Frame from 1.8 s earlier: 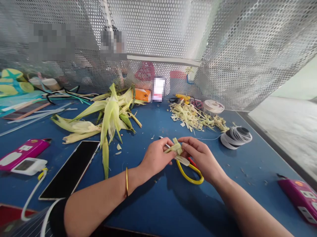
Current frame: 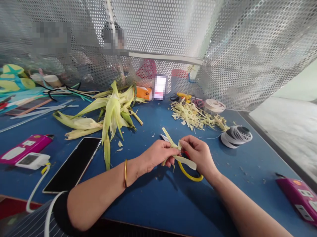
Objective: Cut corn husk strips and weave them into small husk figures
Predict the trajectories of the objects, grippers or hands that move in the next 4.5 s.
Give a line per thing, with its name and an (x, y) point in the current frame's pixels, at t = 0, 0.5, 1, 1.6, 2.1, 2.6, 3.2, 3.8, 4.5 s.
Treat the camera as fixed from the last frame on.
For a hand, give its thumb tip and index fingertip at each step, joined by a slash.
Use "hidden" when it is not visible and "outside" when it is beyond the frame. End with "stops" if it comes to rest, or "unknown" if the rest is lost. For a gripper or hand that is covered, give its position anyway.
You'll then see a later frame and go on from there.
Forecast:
woven corn husk strip piece: (177, 151) (170, 144) (172, 141) (172, 141) (170, 139) (172, 140) (175, 145) (181, 154) (174, 148)
left hand: (181, 151)/(179, 158) (178, 141)/(173, 148) (181, 143)/(178, 146) (181, 142)/(177, 147) (181, 144)/(178, 143) (174, 141)/(172, 144) (180, 140)/(181, 147) (187, 161)/(184, 168) (181, 149)/(175, 154)
right hand: (182, 140)/(182, 145) (167, 164)/(162, 159) (173, 154)/(171, 157) (167, 175)/(162, 175) (177, 145)/(181, 154) (179, 147)/(184, 159) (194, 135)/(190, 141) (181, 141)/(186, 149) (181, 144)/(185, 152)

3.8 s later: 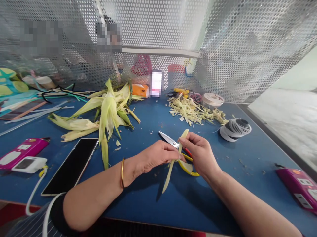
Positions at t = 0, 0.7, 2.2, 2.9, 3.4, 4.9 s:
woven corn husk strip piece: (179, 151) (172, 145) (174, 139) (167, 132) (169, 135) (178, 150)
left hand: (185, 157)/(183, 164) (178, 145)/(173, 151) (180, 144)/(177, 146) (171, 135)/(172, 134) (174, 134)/(173, 139) (187, 156)/(178, 168)
right hand: (178, 138)/(184, 145) (179, 140)/(183, 148) (169, 156)/(167, 157) (174, 147)/(176, 135) (175, 144)/(178, 154) (176, 139)/(181, 147)

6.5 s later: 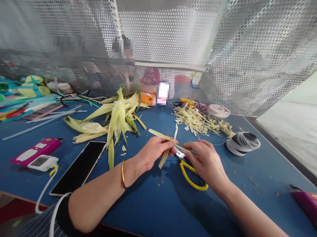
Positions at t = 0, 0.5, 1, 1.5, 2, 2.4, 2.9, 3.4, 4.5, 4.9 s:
woven corn husk strip piece: (174, 142) (174, 140) (177, 145) (177, 147) (174, 143) (174, 141) (180, 147) (182, 150) (183, 167) (178, 149)
left hand: (180, 142)/(179, 148) (179, 142)/(181, 144) (183, 149)/(182, 149) (184, 150)/(182, 149) (183, 143)/(180, 147) (179, 141)/(178, 143) (182, 146)/(186, 149) (185, 152)/(185, 154) (188, 167)/(187, 178) (182, 151)/(185, 153)
right hand: (184, 149)/(184, 151) (180, 159)/(172, 152) (179, 162)/(171, 158) (177, 169)/(169, 167) (181, 152)/(180, 157) (194, 144)/(185, 148) (185, 150)/(186, 159) (181, 150)/(183, 158) (184, 149)/(186, 155) (185, 154)/(182, 156)

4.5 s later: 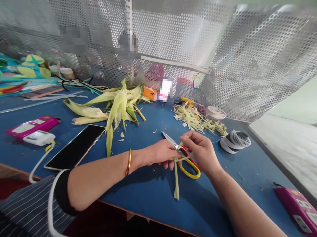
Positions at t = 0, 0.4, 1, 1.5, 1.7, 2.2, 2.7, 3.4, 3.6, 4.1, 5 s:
woven corn husk strip piece: (178, 155) (175, 137) (174, 134) (179, 140) (179, 140) (172, 136) (179, 141) (175, 134) (176, 135) (177, 137) (176, 134)
left hand: (183, 155)/(181, 165) (179, 139)/(181, 141) (180, 139)/(181, 139) (181, 140)/(185, 142) (181, 141)/(182, 142) (173, 136)/(170, 131) (179, 144)/(179, 143) (176, 136)/(174, 135) (176, 137)/(176, 135) (177, 139)/(176, 136) (176, 137)/(177, 134)
right hand: (180, 137)/(182, 144) (181, 141)/(179, 143) (172, 150)/(164, 148) (181, 137)/(182, 143) (179, 136)/(181, 140) (173, 151)/(169, 140) (184, 138)/(188, 148) (182, 140)/(180, 144) (180, 142)/(181, 150) (185, 134)/(189, 134) (183, 137)/(182, 133)

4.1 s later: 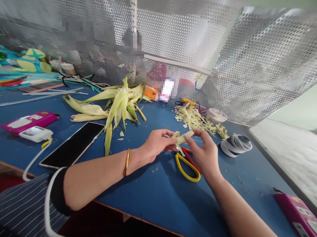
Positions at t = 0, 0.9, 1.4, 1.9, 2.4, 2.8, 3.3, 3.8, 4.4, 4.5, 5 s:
woven corn husk strip piece: (178, 138) (177, 135) (178, 140) (178, 141) (178, 142) (179, 144) (180, 147) (181, 153) (180, 152) (180, 153) (177, 144)
left hand: (178, 140)/(177, 138) (177, 138)/(178, 135) (179, 143)/(179, 140) (179, 145)/(176, 140) (179, 144)/(176, 137) (181, 148)/(181, 142) (179, 152)/(182, 137) (181, 160)/(181, 161) (188, 159)/(184, 162) (188, 160)/(185, 162) (182, 146)/(180, 150)
right hand: (187, 136)/(190, 135) (184, 139)/(183, 135) (181, 138)/(182, 143) (181, 142)/(182, 147) (183, 142)/(179, 144) (181, 143)/(184, 142) (180, 146)/(179, 146) (179, 141)/(182, 149) (179, 140)/(181, 147) (179, 141)/(180, 149) (182, 137)/(182, 144)

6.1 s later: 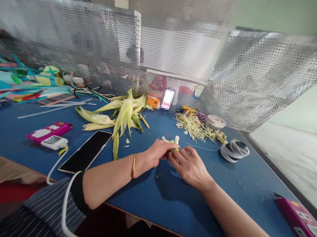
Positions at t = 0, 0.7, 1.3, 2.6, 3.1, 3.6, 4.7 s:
woven corn husk strip piece: (174, 145) (177, 141) (177, 142) (181, 156) (181, 156) (177, 150) (180, 150)
left hand: (182, 147)/(178, 150) (183, 143)/(181, 146) (182, 142)/(180, 144) (184, 157)/(181, 163) (186, 159)/(181, 164) (185, 143)/(180, 153) (184, 151)/(181, 156)
right hand: (175, 157)/(170, 156) (176, 157)/(174, 158) (185, 146)/(185, 141) (183, 144)/(185, 152) (184, 141)/(184, 148) (182, 148)/(181, 151) (184, 145)/(184, 150)

